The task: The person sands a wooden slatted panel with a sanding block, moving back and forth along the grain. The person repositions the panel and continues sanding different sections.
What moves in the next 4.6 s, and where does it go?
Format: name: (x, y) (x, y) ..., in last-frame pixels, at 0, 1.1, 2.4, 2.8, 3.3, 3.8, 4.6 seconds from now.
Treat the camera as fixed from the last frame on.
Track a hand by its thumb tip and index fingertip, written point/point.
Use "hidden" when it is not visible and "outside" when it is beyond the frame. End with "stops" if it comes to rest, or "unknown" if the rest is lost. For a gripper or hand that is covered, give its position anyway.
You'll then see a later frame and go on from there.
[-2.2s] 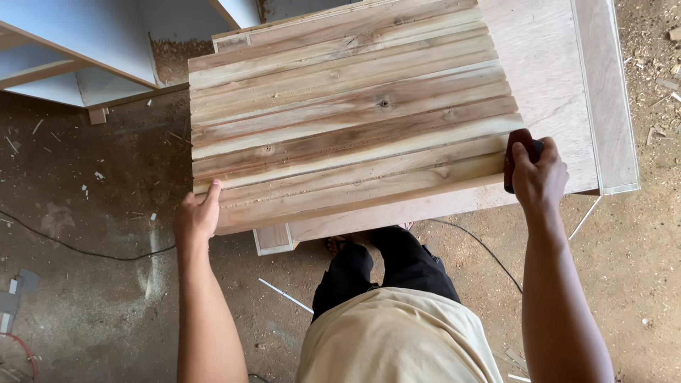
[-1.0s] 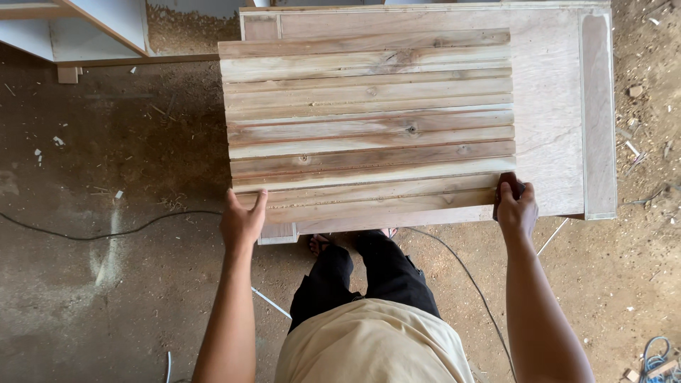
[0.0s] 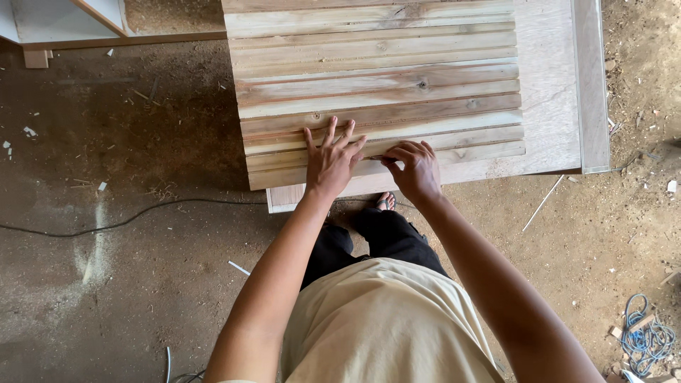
dark red folded sandpaper: (384, 159) (366, 160) (359, 159) (364, 156) (365, 160) (371, 165) (372, 158)
left hand: (360, 153)/(366, 141) (325, 141)/(317, 114) (324, 145)/(316, 118) (324, 142)/(315, 116) (326, 142)/(319, 114) stops
right hand: (384, 161)/(385, 156) (362, 163)/(365, 160) (359, 165)/(361, 166) (366, 159)/(368, 159) (366, 161)/(369, 162) (370, 164)/(371, 162) (369, 156)/(369, 152)

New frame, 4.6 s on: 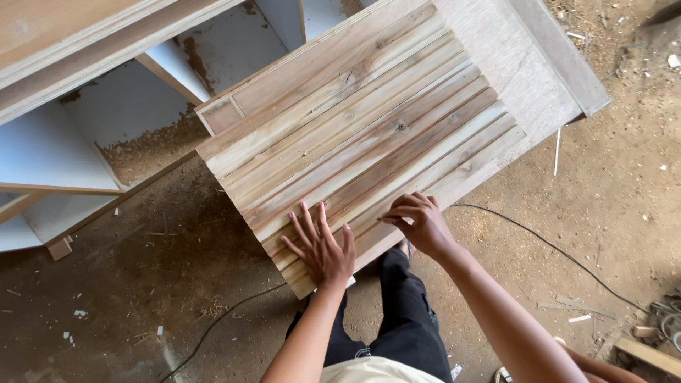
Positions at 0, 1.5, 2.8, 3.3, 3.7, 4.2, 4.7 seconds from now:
dark red folded sandpaper: (390, 219) (359, 303) (386, 237) (394, 206) (394, 213) (392, 215) (406, 205)
left hand: (344, 227)/(320, 204) (341, 295)/(360, 284) (374, 242)/(370, 233) (372, 236)/(347, 238) (365, 229)/(327, 246) (366, 226)/(327, 245) (368, 224)/(328, 243)
right hand: (386, 219)/(385, 216) (374, 340)/(363, 310) (386, 244)/(389, 240) (399, 213)/(397, 207) (399, 218)/(400, 214) (392, 220)/(397, 216) (403, 212)/(405, 210)

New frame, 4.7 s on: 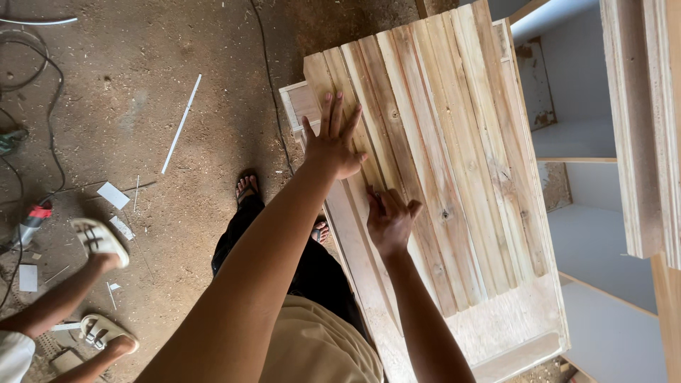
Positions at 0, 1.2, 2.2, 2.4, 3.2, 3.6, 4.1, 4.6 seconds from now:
dark red folded sandpaper: (376, 198) (373, 191) (374, 200) (368, 185) (372, 187) (377, 183) stops
right hand: (369, 193)/(370, 196) (366, 186)/(372, 191) (368, 193)/(373, 199) (369, 180)/(366, 186) (372, 186)/(373, 199) (363, 186)/(383, 186) (371, 180)/(380, 189) (375, 179)/(377, 189)

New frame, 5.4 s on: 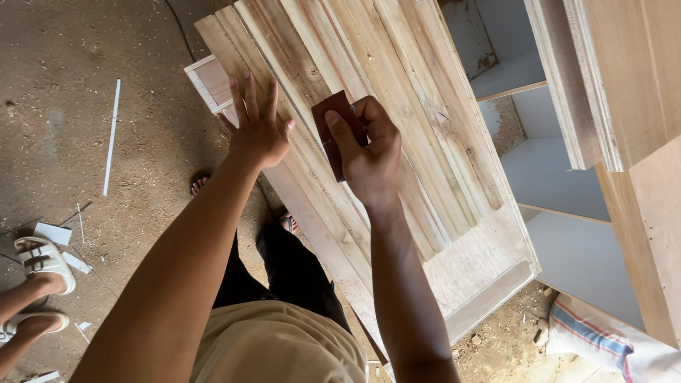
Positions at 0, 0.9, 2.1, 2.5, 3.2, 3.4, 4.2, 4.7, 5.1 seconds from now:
dark red folded sandpaper: (337, 128) (327, 166) (306, 144) (304, 143) (310, 163) (308, 157) (310, 153) (315, 143) (315, 162)
left hand: (294, 118)/(271, 77) (291, 116)/(274, 77) (292, 116)/(275, 77) (288, 114)/(274, 77) (289, 105)/(274, 79) (291, 105)/(276, 79) stops
right hand: (332, 114)/(356, 138) (317, 166)/(329, 166) (299, 138)/(307, 146) (296, 137)/(303, 146) (306, 153)/(308, 160) (306, 153)/(308, 158) (307, 150)/(310, 156) (302, 140)/(308, 145) (305, 159)/(310, 159)

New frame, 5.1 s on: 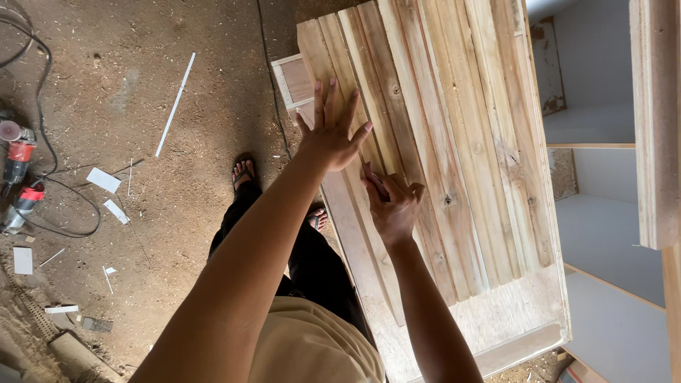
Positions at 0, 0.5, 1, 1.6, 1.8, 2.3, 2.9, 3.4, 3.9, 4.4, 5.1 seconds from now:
dark red folded sandpaper: (376, 183) (378, 190) (375, 182) (372, 175) (379, 194) (375, 185) (378, 189) (383, 207) (393, 221) (408, 240) (384, 208)
left hand: (372, 124)/(357, 92) (372, 124)/(357, 92) (372, 124)/(357, 92) (375, 126)/(360, 91) (376, 125)/(360, 91) (375, 129)/(358, 94) (375, 130)/(358, 93) (376, 132)/(357, 90) (375, 134)/(357, 92) (379, 192)/(360, 115) (365, 158)/(339, 122)
right hand: (366, 178)/(371, 179) (368, 180)/(368, 183) (367, 172)/(367, 175) (371, 172)/(368, 175) (376, 185)/(373, 187) (374, 181)/(369, 183) (376, 184)/(372, 186) (384, 198)/(377, 197) (387, 214)/(384, 220) (399, 236)/(403, 233) (383, 201)/(379, 199)

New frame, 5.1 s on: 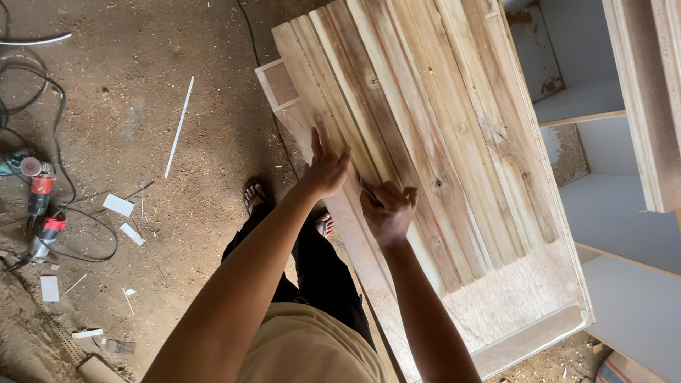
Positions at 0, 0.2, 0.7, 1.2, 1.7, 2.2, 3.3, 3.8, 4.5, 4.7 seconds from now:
dark red folded sandpaper: (371, 196) (366, 189) (363, 186) (358, 174) (352, 160) (347, 145) (382, 199) (389, 212) (378, 197) (381, 203)
left hand: (350, 150)/(321, 119) (344, 153)/(319, 117) (338, 166)/(318, 116) (342, 183)/(319, 124) (344, 179)/(318, 117) (342, 179)/(316, 117) (341, 178)/(316, 117) (350, 155)/(322, 118) (364, 137)/(342, 99) (362, 136)/(340, 100)
right hand: (370, 190)/(366, 187) (364, 186)/(360, 184) (362, 180)/(355, 174) (355, 175)/(352, 173) (349, 156)/(345, 153) (343, 145)/(341, 142) (378, 196)/(381, 203) (380, 209)/(383, 207) (371, 191)/(375, 198) (372, 196)/(375, 200)

